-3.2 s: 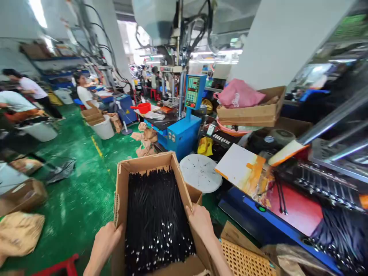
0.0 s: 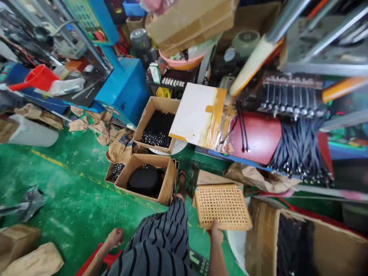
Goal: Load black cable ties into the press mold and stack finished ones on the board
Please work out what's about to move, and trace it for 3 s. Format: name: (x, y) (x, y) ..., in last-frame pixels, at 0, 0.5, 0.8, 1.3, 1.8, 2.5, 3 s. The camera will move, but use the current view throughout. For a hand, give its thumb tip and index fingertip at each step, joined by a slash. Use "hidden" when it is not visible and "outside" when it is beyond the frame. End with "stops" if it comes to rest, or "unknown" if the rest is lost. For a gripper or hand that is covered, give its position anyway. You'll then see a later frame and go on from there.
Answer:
bundle of black cables: hidden hidden hidden hidden hidden (157, 120) (153, 112)

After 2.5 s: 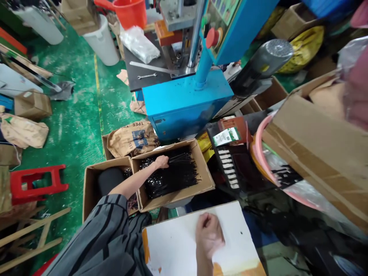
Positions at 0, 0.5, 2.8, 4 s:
bundle of black cables: (174, 161) (173, 161) outside outside
left hand: (170, 165)/(168, 162) (174, 167)/(170, 166) outside outside
right hand: (207, 214)/(205, 217) (207, 214)/(205, 218) outside outside

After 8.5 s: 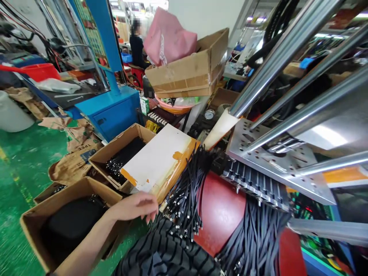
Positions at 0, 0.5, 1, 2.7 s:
left hand: (160, 202)/(158, 211) (182, 178)/(178, 182) (201, 196)/(191, 195) (189, 181)/(184, 174)

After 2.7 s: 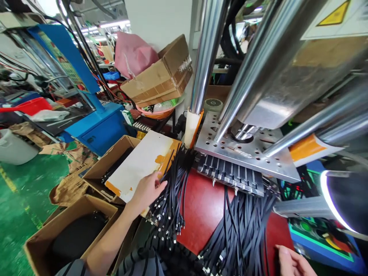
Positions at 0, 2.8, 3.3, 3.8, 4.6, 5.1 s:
left hand: (165, 182)/(163, 176) (172, 164)/(170, 167) (178, 161)/(177, 164) (177, 157)/(176, 162) (176, 156)/(175, 161) (176, 159)/(173, 159)

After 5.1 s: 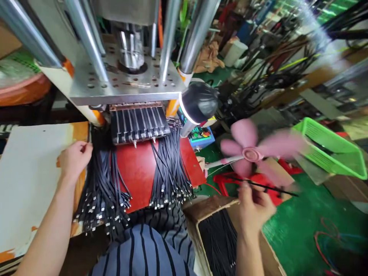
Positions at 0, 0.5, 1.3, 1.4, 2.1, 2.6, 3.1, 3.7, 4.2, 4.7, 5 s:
thin black strip: (267, 187) (214, 184) hidden hidden hidden hidden hidden hidden hidden hidden hidden
flat black cable: hidden hidden (105, 192) (96, 186) (139, 179) (147, 197) (132, 187) (123, 199) (131, 158) (117, 128) (119, 126)
flat black cable: hidden hidden hidden hidden (159, 171) (147, 172) (141, 180) (130, 194) (137, 156) (121, 127) (123, 124)
left hand: (89, 144)/(88, 147) (91, 162)/(81, 169) (75, 178)/(79, 187) (79, 188)/(83, 196) (146, 189)/(149, 201) (150, 205)/(145, 220) (135, 161)/(139, 167) (132, 172)/(128, 176) (116, 120)/(116, 123) (115, 148)/(120, 136) (122, 146)/(124, 134)
right hand: (242, 181)/(242, 185) (215, 184)/(214, 184) (106, 198)/(111, 202) (105, 197)/(113, 202) (158, 175)/(161, 180) (149, 183)/(153, 192) (141, 188)/(137, 192) (132, 188)/(135, 196) (127, 176)/(144, 180) (111, 116)/(123, 124) (113, 114)/(121, 118)

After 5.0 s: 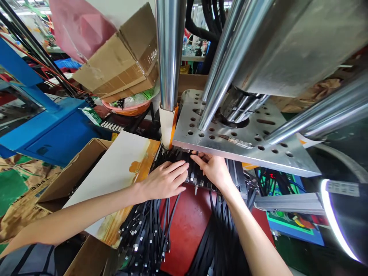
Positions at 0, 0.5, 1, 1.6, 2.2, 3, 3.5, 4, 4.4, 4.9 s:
flat black cable: (189, 165) (192, 172) (191, 160) hidden hidden hidden hidden hidden hidden hidden
flat black cable: (193, 165) (196, 172) (195, 160) hidden hidden hidden hidden hidden hidden hidden
flat black cable: hidden hidden hidden (169, 231) (195, 248) (186, 249) (183, 260) (197, 210) (202, 166) (202, 169)
flat black cable: hidden hidden hidden hidden hidden (205, 259) (198, 255) (203, 214) (206, 165) (208, 168)
left hand: (183, 187)/(189, 174) (193, 194)/(193, 170) (191, 146)/(191, 147) (183, 225)/(180, 228) outside (202, 227)/(200, 230) (210, 251)/(203, 246) (195, 162)/(194, 164) (196, 181)/(205, 174) (201, 196)/(205, 181)
right hand: (190, 154)/(192, 156) (204, 177)/(193, 164) (202, 144)/(197, 135) (219, 242)/(219, 245) unknown

